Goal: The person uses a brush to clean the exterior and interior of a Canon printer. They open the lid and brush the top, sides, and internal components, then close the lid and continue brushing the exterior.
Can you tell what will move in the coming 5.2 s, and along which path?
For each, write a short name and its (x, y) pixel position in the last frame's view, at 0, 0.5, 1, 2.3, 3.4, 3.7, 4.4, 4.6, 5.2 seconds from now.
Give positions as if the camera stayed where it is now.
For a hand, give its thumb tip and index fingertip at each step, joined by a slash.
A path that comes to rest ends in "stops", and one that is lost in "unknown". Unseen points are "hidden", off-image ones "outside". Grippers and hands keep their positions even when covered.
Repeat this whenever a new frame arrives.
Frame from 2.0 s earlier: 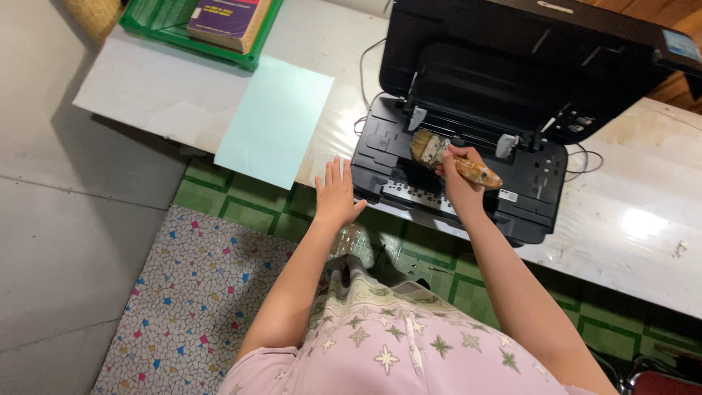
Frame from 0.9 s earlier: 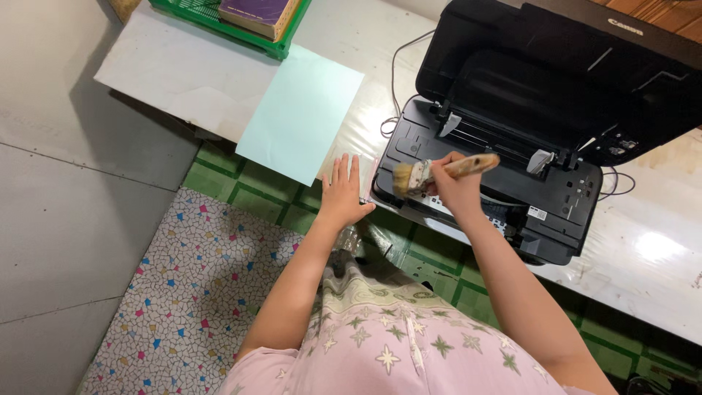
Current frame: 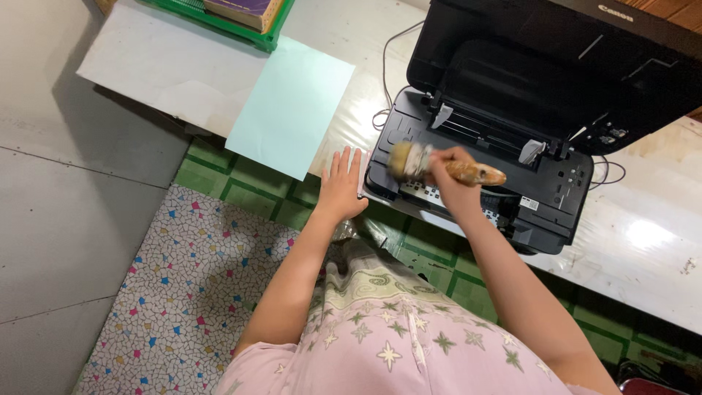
wooden-handled paintbrush: (443, 168) (423, 197) (439, 151) (423, 125) (419, 158) (438, 108) (426, 130) (408, 124) (409, 134)
left hand: (363, 202)/(356, 150) (366, 204)/(362, 151) (366, 208)/(359, 155) (372, 195)/(360, 140) (359, 174)/(369, 125) (361, 161)/(372, 117) (362, 152)/(378, 113) stops
right hand: (433, 163)/(434, 164) (413, 190)/(417, 193) (429, 140)/(431, 146) (421, 122)/(417, 120) (415, 157)/(410, 157) (434, 103)/(433, 98) (419, 137)/(429, 120) (393, 138)/(406, 115) (396, 143)/(406, 133)

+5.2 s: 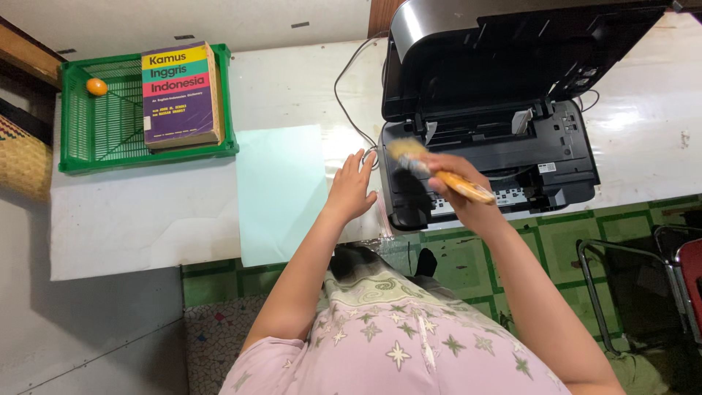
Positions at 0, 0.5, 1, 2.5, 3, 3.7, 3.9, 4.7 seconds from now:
wooden-handled paintbrush: (437, 172) (427, 180) (428, 162) (462, 219) (469, 238) (454, 225) (462, 228) (474, 191)
left hand: (374, 195)/(372, 153) (375, 195)/(372, 153) (372, 194)/(370, 152) (388, 196)/(394, 156) (397, 202)/(403, 165) (388, 192)/(388, 160) (373, 195)/(386, 162) (372, 198)/(386, 163)
right hand: (431, 187)/(432, 172) (421, 190)/(420, 179) (421, 164)/(421, 151) (457, 216)/(454, 210) (460, 234)/(462, 236) (449, 222)/(452, 223) (455, 225)/(456, 226) (470, 189)/(472, 187)

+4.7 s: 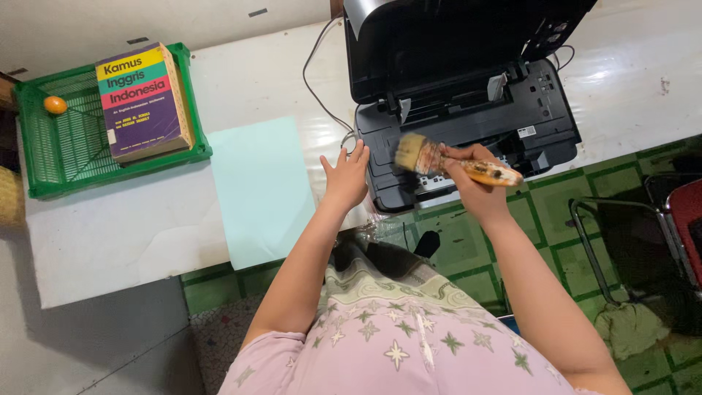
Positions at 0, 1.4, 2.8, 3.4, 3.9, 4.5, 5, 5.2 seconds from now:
wooden-handled paintbrush: (454, 165) (449, 198) (430, 144) (416, 121) (406, 135) (436, 176) (424, 202) (435, 207)
right hand: (449, 163)/(452, 160) (443, 196)/(443, 199) (426, 142)/(432, 142) (410, 123)/(413, 117) (400, 132)/(405, 132) (429, 176)/(430, 178) (422, 201)/(426, 206) (430, 207)/(430, 209)

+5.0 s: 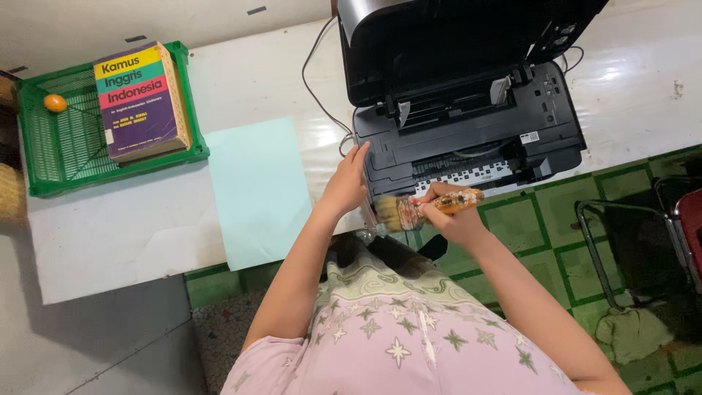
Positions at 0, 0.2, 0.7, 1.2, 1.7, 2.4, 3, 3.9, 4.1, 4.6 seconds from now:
wooden-handled paintbrush: (426, 206) (436, 212) (431, 222) (434, 168) (510, 151) (557, 146) (559, 155) (577, 133) (583, 119) (567, 109)
left hand: (360, 181)/(366, 143) (367, 184)/(367, 142) (368, 183)/(369, 137) (372, 184)/(371, 133) (396, 177)/(389, 132) (448, 174)/(443, 128) (490, 177)/(488, 132) (482, 179)/(480, 144) stops
right hand: (423, 205)/(428, 210) (431, 212)/(432, 214) (428, 219)/(432, 221) (429, 168)/(431, 164) (504, 150)/(506, 146) (556, 145)/(560, 144) (553, 163)/(559, 146) (580, 152)/(570, 133) (585, 138)/(574, 119) (568, 126)/(565, 107)

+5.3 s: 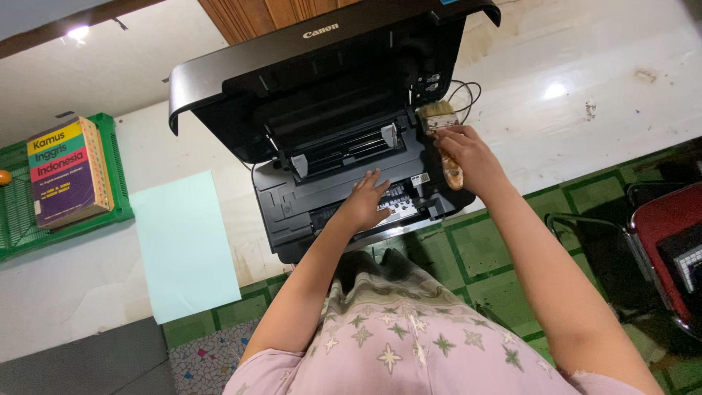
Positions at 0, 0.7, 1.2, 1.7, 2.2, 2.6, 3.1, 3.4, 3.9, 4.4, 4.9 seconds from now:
wooden-handled paintbrush: (444, 143) (439, 149) (447, 139) (433, 147) (451, 140) (438, 144) (485, 146) (445, 222) (480, 210) (502, 218) (476, 243)
left hand: (390, 214)/(387, 180) (389, 213)/(386, 179) (389, 212)/(386, 177) (389, 212)/(386, 179) (389, 213)/(386, 179) (390, 213)/(386, 179) (389, 215)/(387, 179) (389, 216)/(387, 179) (386, 217)/(386, 179) (386, 221)/(387, 181) (369, 224)/(367, 190)
right hand: (449, 159)/(437, 143) (445, 168)/(434, 151) (449, 163)/(442, 139) (433, 168)/(427, 150) (445, 163)/(442, 141) (436, 165)/(430, 146) (480, 158)/(481, 142) (449, 241)/(438, 223) (473, 221)/(471, 207) (497, 218)/(500, 211) (470, 246)/(473, 237)

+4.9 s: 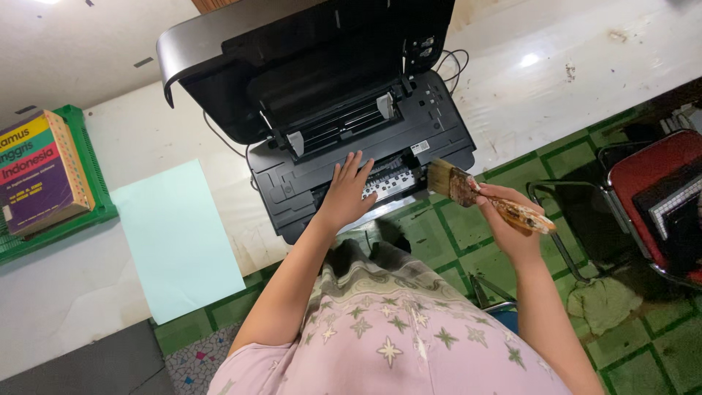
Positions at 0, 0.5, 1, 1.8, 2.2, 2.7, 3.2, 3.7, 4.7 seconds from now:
wooden-handled paintbrush: (486, 196) (518, 198) (444, 221) (369, 250) (357, 256) (305, 272) (301, 258) (289, 262) (235, 211)
left hand: (375, 194)/(370, 160) (357, 211)/(352, 174) (335, 218)/(330, 182) (305, 222)/(296, 187) (295, 223)/(285, 190) (273, 225)/(271, 195) (259, 229)/(255, 201) (248, 233)/(239, 205) (229, 244)/(216, 219)
right hand: (481, 200)/(483, 191) (512, 195)/(514, 191) (436, 220)/(440, 217) (362, 252)/(362, 245) (353, 261)/(351, 252) (307, 281)/(298, 274) (302, 268)/(298, 260) (304, 273)/(282, 268) (226, 220)/(245, 212)

